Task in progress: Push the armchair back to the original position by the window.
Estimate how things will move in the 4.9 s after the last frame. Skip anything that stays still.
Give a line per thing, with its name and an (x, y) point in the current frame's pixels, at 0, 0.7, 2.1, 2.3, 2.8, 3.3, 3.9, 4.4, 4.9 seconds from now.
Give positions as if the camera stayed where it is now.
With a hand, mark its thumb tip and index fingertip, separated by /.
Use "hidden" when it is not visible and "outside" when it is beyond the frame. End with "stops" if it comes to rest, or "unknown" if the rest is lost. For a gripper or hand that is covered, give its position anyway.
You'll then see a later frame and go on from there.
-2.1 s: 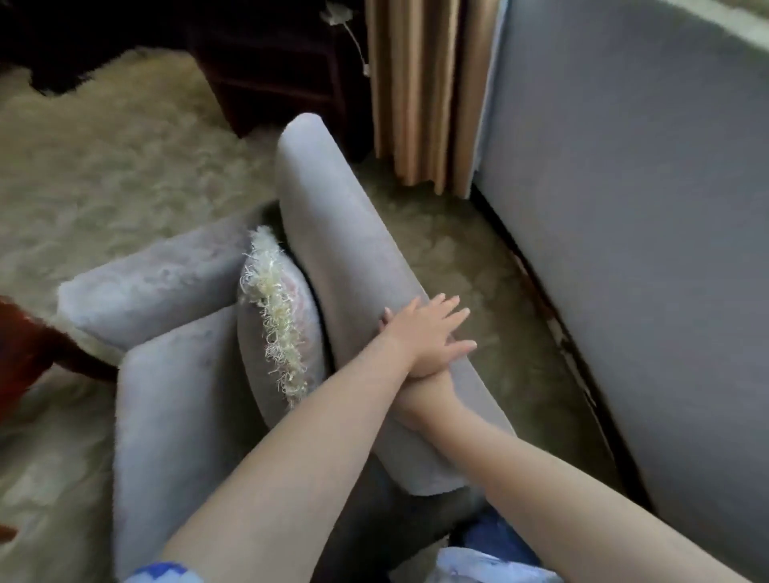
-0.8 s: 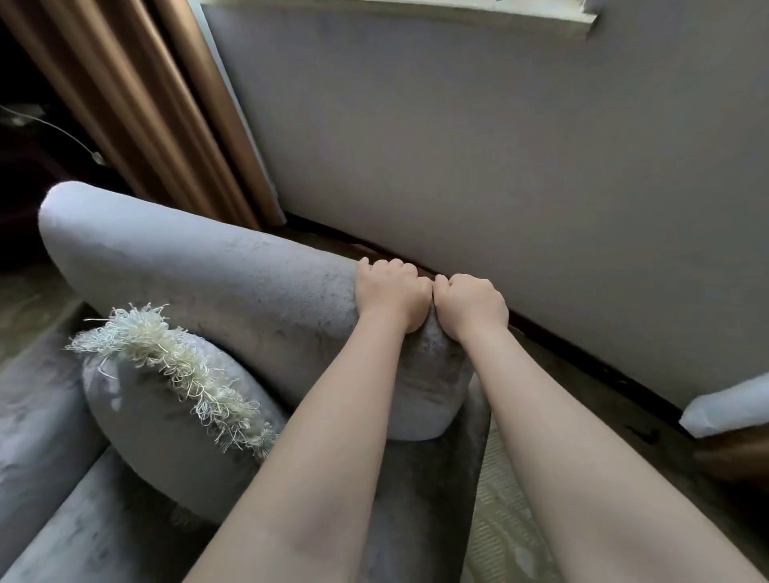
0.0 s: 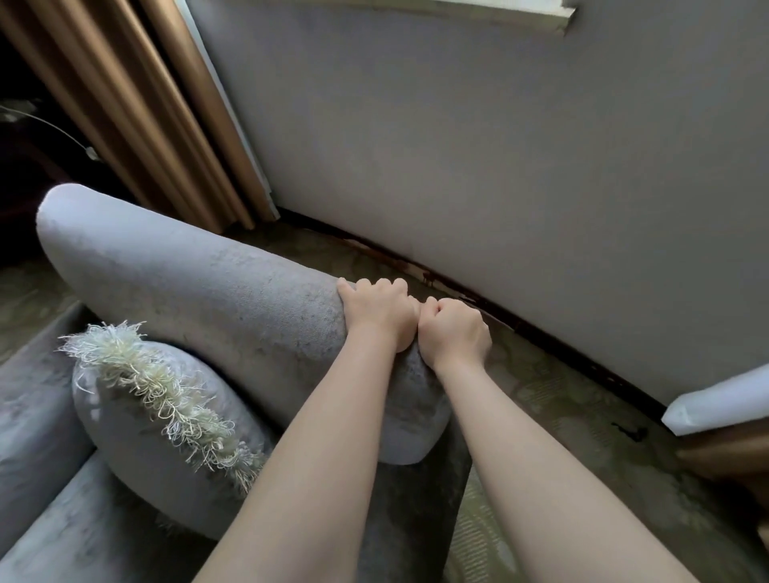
grey velvet armchair: (228, 385) (221, 438) outside (167, 570) outside outside (242, 455) (279, 543) (240, 578)
left hand: (409, 292)/(395, 300) (436, 353)/(422, 361) (406, 403)/(381, 359) (360, 358)/(280, 346) (319, 349)/(244, 387) (284, 347)/(223, 395) (278, 390)/(239, 445) (352, 447)/(298, 459) (349, 428)/(295, 428)
right hand: (434, 296)/(433, 318) (472, 364)/(465, 383) (499, 450)/(502, 432) (440, 449)/(416, 399) (394, 345)/(355, 322) (247, 314)/(224, 308) (232, 360)/(208, 330) (302, 396)/(301, 336) (337, 365)/(324, 338)

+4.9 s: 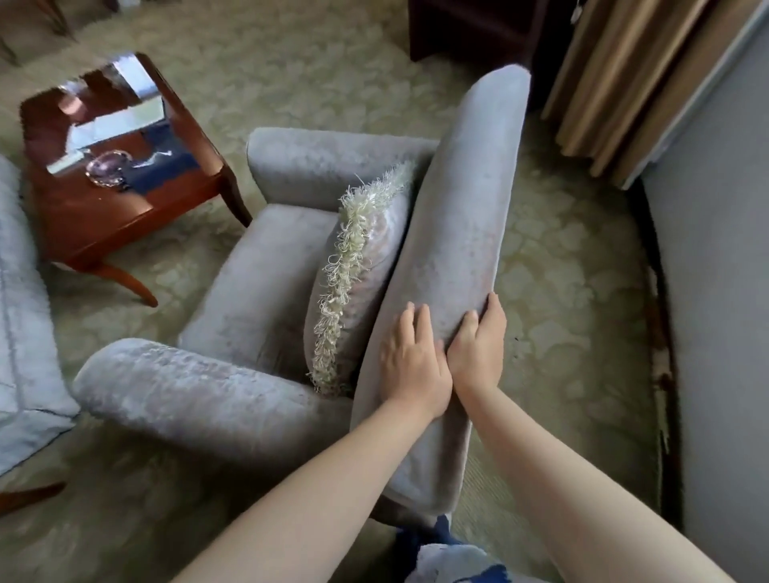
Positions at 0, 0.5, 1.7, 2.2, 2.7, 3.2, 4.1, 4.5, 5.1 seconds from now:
grey velvet armchair: (336, 313) (330, 300) (330, 301) (326, 303) (303, 306) (267, 322) (203, 354) (198, 379) (286, 331)
left hand: (435, 339)/(419, 302) (487, 355)/(492, 308) (473, 432)/(476, 415) (423, 468)/(420, 454) (393, 469)/(408, 458) (325, 518)/(336, 499) (345, 461)/(336, 373) (337, 457)/(344, 379) (411, 330)/(382, 293)
right hand: (477, 310)/(495, 291) (488, 379)/(472, 393) (473, 464)/(478, 470) (416, 520)/(403, 514) (389, 509)/(399, 514) (316, 563)/(325, 557) (314, 535)/(338, 543) (353, 432)/(375, 410) (431, 278)/(425, 245)

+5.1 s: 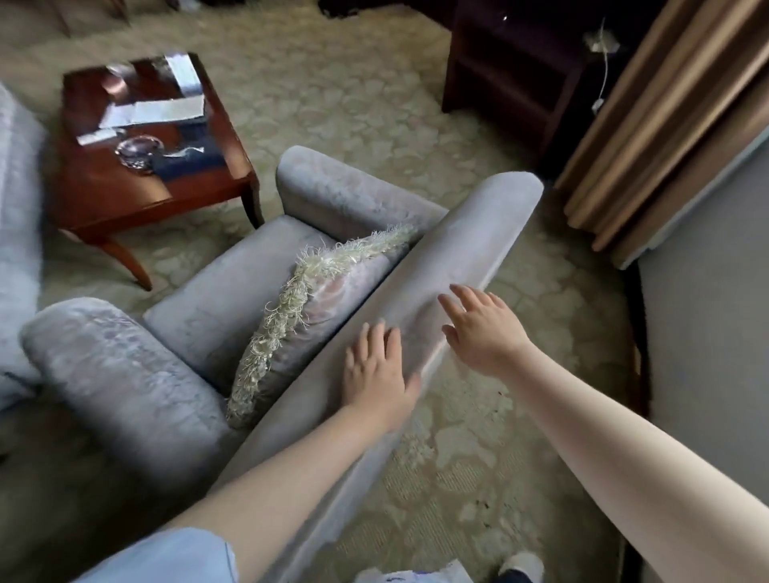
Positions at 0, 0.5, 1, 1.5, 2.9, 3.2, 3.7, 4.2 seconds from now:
grey velvet armchair: (294, 349) (373, 308) (368, 304) (299, 338) (251, 341) (256, 346) (271, 340) (265, 342)
left hand: (414, 369)/(392, 327) (426, 315)/(383, 302) (426, 313)/(382, 302) (424, 332)/(402, 290) (342, 499)/(356, 486) (347, 504)/(358, 475) (332, 515)/(354, 485) (287, 534)/(302, 503)
right hand: (442, 322)/(440, 290) (443, 289)/(430, 276) (440, 295)/(434, 281) (444, 342)/(456, 333) (301, 529)/(307, 550) (309, 537)/(321, 561) (297, 546)/(310, 568) (251, 571)/outside

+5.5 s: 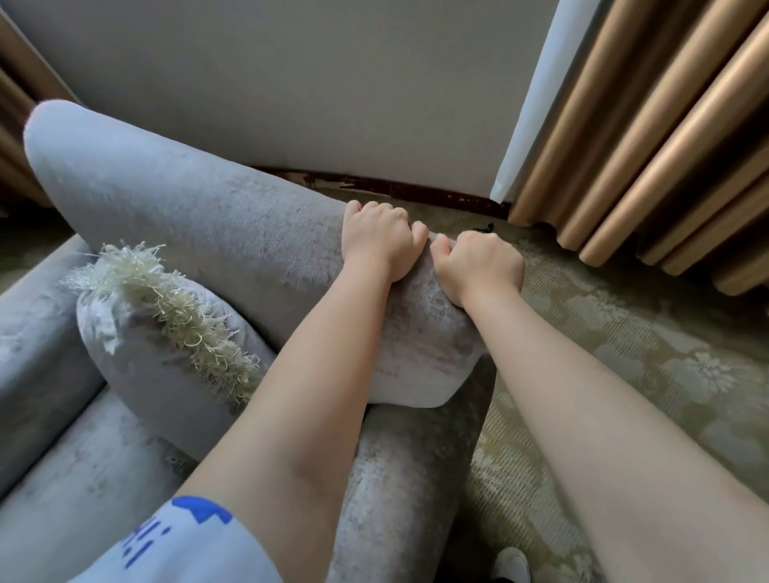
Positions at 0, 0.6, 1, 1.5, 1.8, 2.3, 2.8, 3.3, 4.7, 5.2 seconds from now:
grey velvet armchair: (234, 349) (230, 372) (225, 382) (244, 369) (247, 344) (279, 311) (266, 299) (262, 302) (255, 354) (244, 376)
left hand: (413, 218)/(394, 234) (425, 246)/(408, 261) (396, 219)/(341, 187) (385, 218)/(308, 219) (383, 215)/(311, 213) (374, 236)/(297, 222) (368, 255)/(349, 322) (371, 247)/(337, 312) (374, 246)/(328, 228) (432, 238)/(398, 248)
right hand: (444, 232)/(461, 255) (460, 266)/(479, 288) (457, 268)/(464, 281) (435, 257)/(455, 278) (344, 204)/(360, 211) (268, 222)/(236, 225) (263, 241)/(224, 239) (270, 227)/(240, 231) (444, 268)/(450, 275) (482, 263)/(481, 286)

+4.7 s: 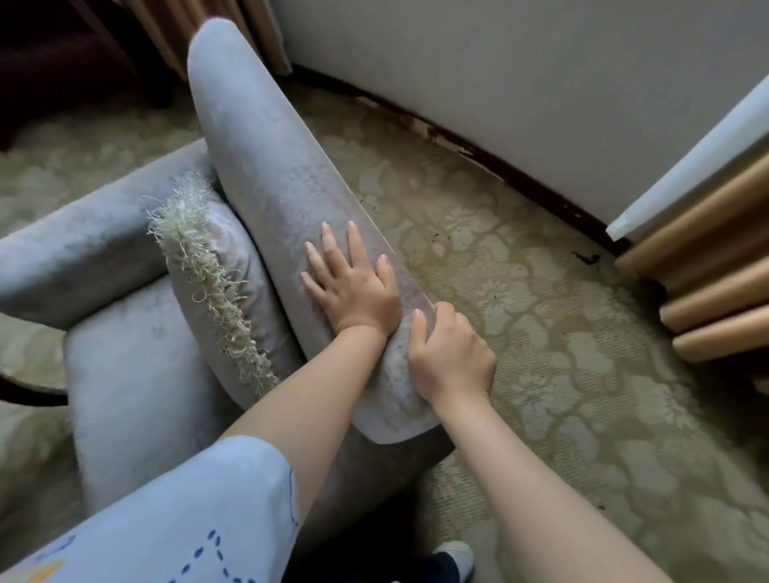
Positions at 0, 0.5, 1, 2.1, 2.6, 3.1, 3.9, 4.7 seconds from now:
grey velvet armchair: (228, 313) (233, 315) (231, 330) (205, 386) (221, 355) (188, 401) (195, 373) (159, 416)
left hand: (379, 260)/(347, 226) (428, 279)/(407, 268) (412, 287)/(400, 277) (393, 370)/(382, 356) (410, 357)/(394, 362) (379, 395)/(374, 380) (408, 381)/(395, 377) (395, 452)/(387, 426)
right hand: (420, 313)/(433, 318) (458, 326)/(460, 341) (442, 332)/(454, 353) (427, 437)/(429, 458) (431, 403)/(445, 424) (402, 454)/(420, 470) (410, 434)/(438, 449) (399, 496)/(425, 503)

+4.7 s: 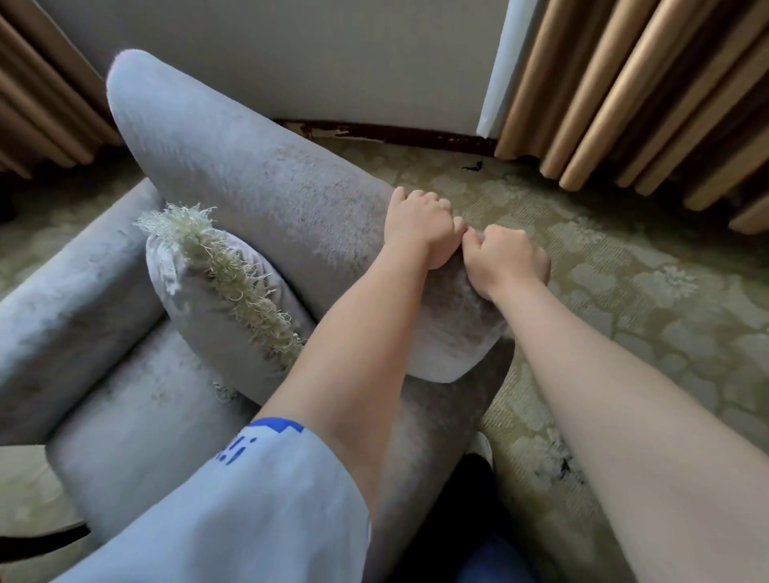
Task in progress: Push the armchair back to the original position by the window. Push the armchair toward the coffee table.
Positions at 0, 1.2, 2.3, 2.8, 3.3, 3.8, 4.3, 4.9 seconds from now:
grey velvet armchair: (258, 313) (259, 381) (234, 338) (233, 348) (234, 351) (261, 352) (261, 352) (283, 340)
left hand: (454, 210)/(435, 218) (434, 179)/(379, 148) (437, 247)/(444, 301) (438, 256)/(449, 289) (442, 276)/(432, 308) (472, 521)/(459, 567) outside (359, 472)/(327, 468)
right hand: (474, 225)/(488, 244) (433, 156)/(443, 173) (335, 202)/(315, 214) (333, 208)/(323, 214) (408, 268)/(383, 275) (437, 440)/(405, 422) (369, 506)/(357, 489) (388, 400)/(384, 390)

